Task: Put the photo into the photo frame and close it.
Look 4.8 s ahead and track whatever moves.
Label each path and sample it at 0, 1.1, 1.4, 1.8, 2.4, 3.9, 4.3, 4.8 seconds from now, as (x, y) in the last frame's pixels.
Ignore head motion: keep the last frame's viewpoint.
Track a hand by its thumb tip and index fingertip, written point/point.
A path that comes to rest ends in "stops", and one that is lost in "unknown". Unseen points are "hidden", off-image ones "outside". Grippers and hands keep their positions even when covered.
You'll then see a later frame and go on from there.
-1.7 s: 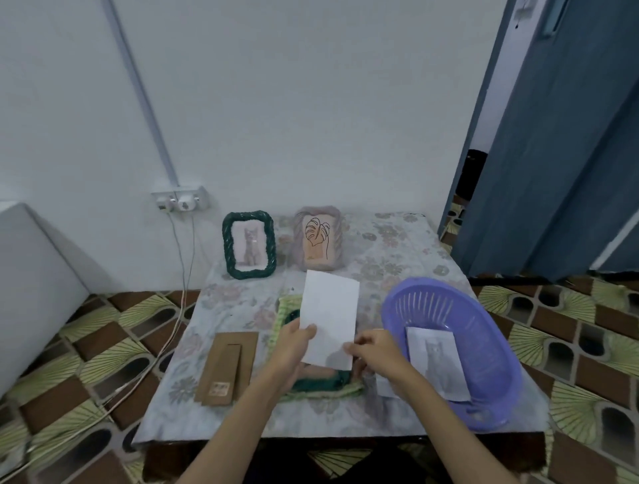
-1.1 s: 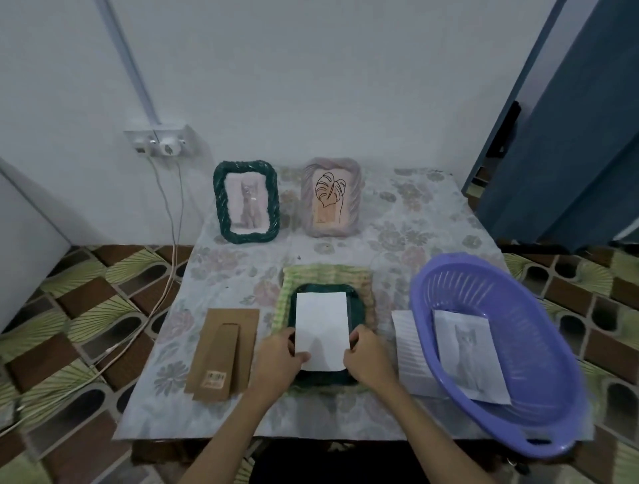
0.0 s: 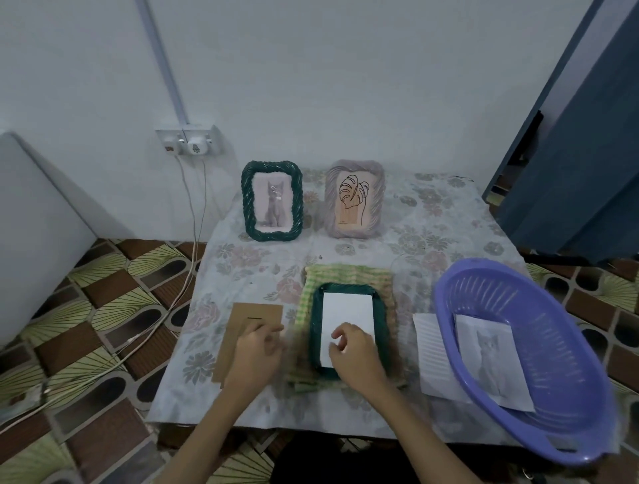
rose photo with white back: (346, 321) (346, 307) hidden hidden hidden hidden hidden hidden
brown cardboard frame backing: (246, 337) (304, 320) (344, 329) stops
left hand: (284, 337)/(282, 324) (274, 333)/(273, 324) (316, 339)/(313, 330) (317, 344)/(317, 324) (318, 344)/(319, 321) (343, 346)/(329, 314) (328, 362)/(327, 325) (324, 367)/(322, 364)
right hand: (332, 339)/(333, 334) (332, 332)/(330, 325) (368, 343)/(369, 335) (372, 348)/(373, 340) (371, 345)/(371, 340) (373, 342)/(363, 330) (358, 356)/(352, 339) (357, 354)/(351, 336)

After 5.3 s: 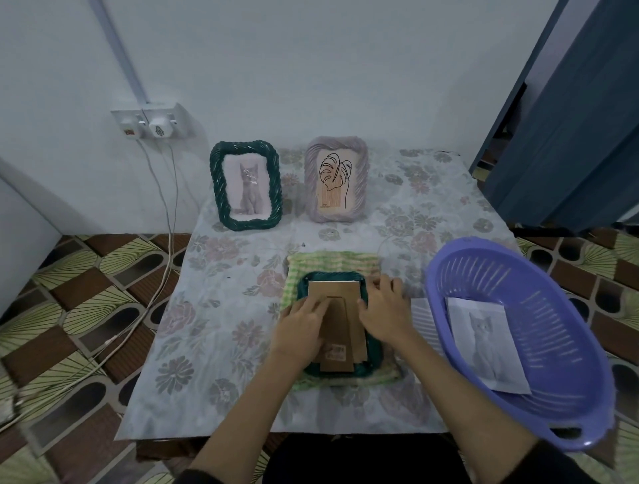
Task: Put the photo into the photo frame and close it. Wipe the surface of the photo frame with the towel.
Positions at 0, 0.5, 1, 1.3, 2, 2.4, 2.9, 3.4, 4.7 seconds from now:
brown cardboard frame backing: (335, 324) (336, 325) (335, 326) (334, 330) (335, 331) (335, 328) (334, 325) (331, 308) hidden
green braided photo frame: (337, 324) (338, 325) (338, 325) (337, 326) (337, 327) (337, 326) (336, 324) (329, 311) (186, 323)
green checked towel: (337, 316) (337, 316) (337, 316) (337, 316) (337, 316) (337, 316) (337, 316) (337, 316) (303, 318)
left hand: (326, 331)/(329, 289) (326, 333)/(332, 293) (328, 337)/(307, 290) (331, 337)/(307, 290) (331, 337)/(307, 290) (330, 337)/(307, 290) (330, 335)/(306, 291) (337, 303)/(312, 278) (130, 292)/(198, 295)
right hand: (360, 295)/(369, 277) (358, 297)/(360, 282) (351, 289)/(341, 269) (322, 291)/(312, 269) (318, 278)/(309, 269) (318, 282)/(313, 278) (359, 300)/(359, 286) (360, 294)/(360, 305) (298, 326)/(297, 290)

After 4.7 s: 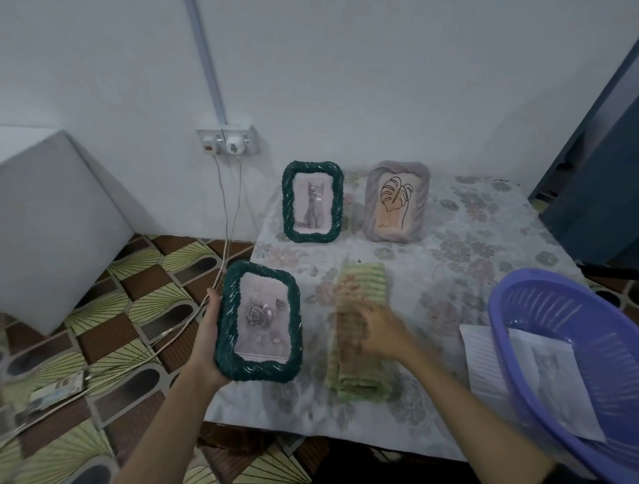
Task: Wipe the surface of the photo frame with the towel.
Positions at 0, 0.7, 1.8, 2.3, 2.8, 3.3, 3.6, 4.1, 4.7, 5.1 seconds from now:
rose photo with white back: (264, 318) (340, 291) hidden hidden hidden hidden hidden outside outside outside
green braided photo frame: (259, 321) (334, 297) hidden hidden hidden hidden hidden outside outside outside
green checked towel: (359, 330) (427, 307) outside hidden hidden hidden hidden outside outside outside
left hand: (219, 287)/(269, 297) (229, 238)/(349, 239) unknown
right hand: (354, 337)/(353, 303) (429, 292)/(412, 286) outside unknown

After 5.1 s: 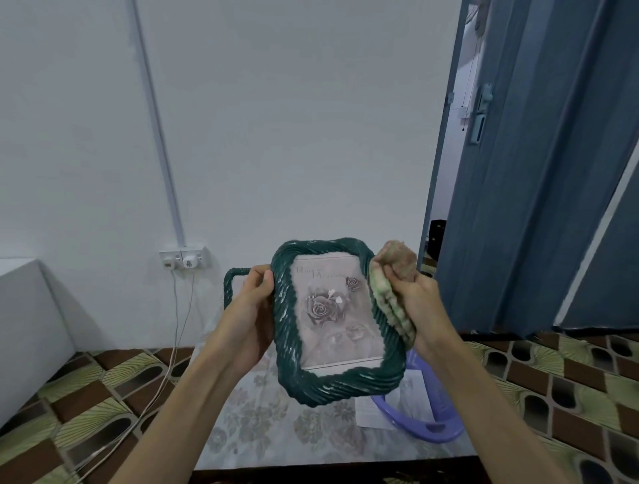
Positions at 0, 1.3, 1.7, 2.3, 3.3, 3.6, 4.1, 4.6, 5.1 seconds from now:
rose photo with white back: (336, 313) (326, 311) (320, 324) (316, 371) (297, 391) (302, 393) (295, 399) (300, 409) (302, 417)
green braided photo frame: (337, 320) (326, 313) (321, 327) (314, 374) (294, 394) (300, 394) (294, 399) (300, 410) (301, 420)
green checked towel: (393, 285) (371, 290) (400, 282) (371, 319) (336, 316) (351, 322) (321, 329) (344, 310) (307, 310)
left hand: (276, 268)/(285, 278) (272, 262)/(286, 271) (268, 279)/(280, 286) (274, 317)/(290, 322) (267, 329)/(281, 335) (272, 331)/(282, 340) (274, 328)/(286, 338) (277, 339)/(284, 351) (282, 337)/(292, 349)
right hand: (378, 267)/(372, 276) (360, 281)/(367, 264) (396, 259)/(380, 265) (361, 292)/(353, 311) (331, 314)/(339, 328) (338, 316)/(337, 319) (313, 328)/(317, 330) (334, 304)/(333, 318) (303, 311)/(312, 324)

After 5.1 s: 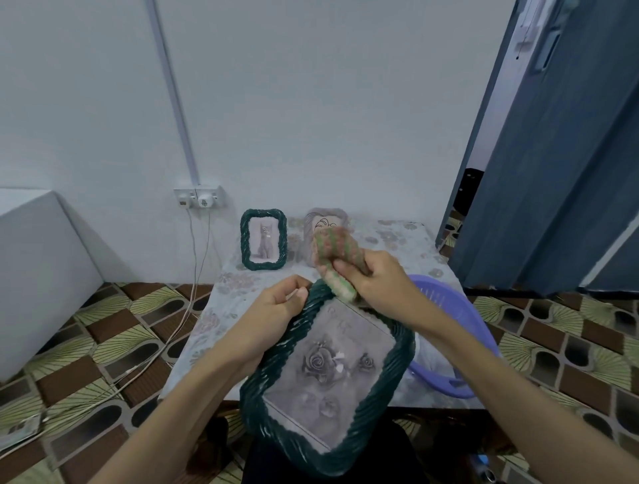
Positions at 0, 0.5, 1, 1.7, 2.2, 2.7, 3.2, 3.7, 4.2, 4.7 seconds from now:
rose photo with white back: (329, 372) (332, 363) (334, 373) (327, 328) (323, 330) (313, 318) (307, 279) (333, 269) (330, 262) (341, 271)
green braided photo frame: (327, 375) (331, 365) (332, 377) (324, 331) (321, 328) (311, 319) (304, 275) (333, 270) (325, 264) (334, 272)
green checked towel: (336, 259) (380, 241) (340, 256) (376, 248) (399, 239) (361, 274) (427, 255) (430, 247) (404, 255) (413, 266)
left hand: (308, 287)/(318, 302) (305, 281)/(319, 295) (307, 289)/(321, 302) (281, 269)/(296, 281) (329, 273)/(310, 280) (304, 278)/(296, 272) (289, 221)/(287, 246) (289, 220)/(294, 243) (289, 218)/(269, 261) (296, 226)/(267, 269)
right hand: (332, 261)/(342, 276) (364, 224)/(362, 237) (330, 254)/(332, 265) (373, 244)/(371, 251) (392, 220)/(388, 227) (357, 271)/(355, 272) (416, 240)/(410, 233) (420, 227)/(413, 240) (402, 245)/(399, 254) (405, 254)/(400, 261)

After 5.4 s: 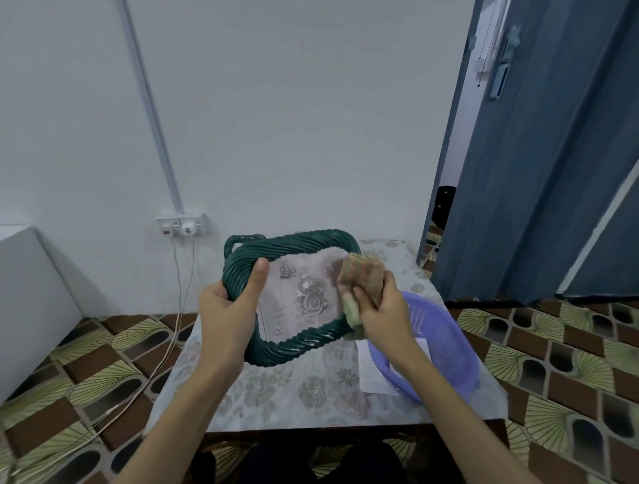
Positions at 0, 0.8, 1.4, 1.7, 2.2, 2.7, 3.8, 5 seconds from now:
rose photo with white back: (303, 295) (302, 296) (302, 307) (308, 323) (313, 350) (314, 362) (321, 378) (294, 340)
green braided photo frame: (298, 297) (298, 299) (301, 309) (305, 322) (311, 350) (311, 362) (320, 377) (294, 340)
green checked towel: (359, 285) (357, 251) (405, 255) (355, 249) (366, 250) (322, 266) (335, 261) (329, 257)
left hand: (260, 259)/(237, 304) (257, 256)/(253, 277) (262, 265)/(265, 287) (275, 266)/(270, 292) (300, 283)/(264, 314) (314, 311)/(272, 312) (305, 309)/(283, 319) (280, 276)/(260, 283)
right hand: (354, 285)/(360, 274) (354, 250)/(358, 244) (400, 236)/(392, 244) (345, 252)/(347, 260) (356, 244)/(349, 237) (309, 267)/(307, 252) (321, 252)/(321, 273) (310, 253)/(310, 246)

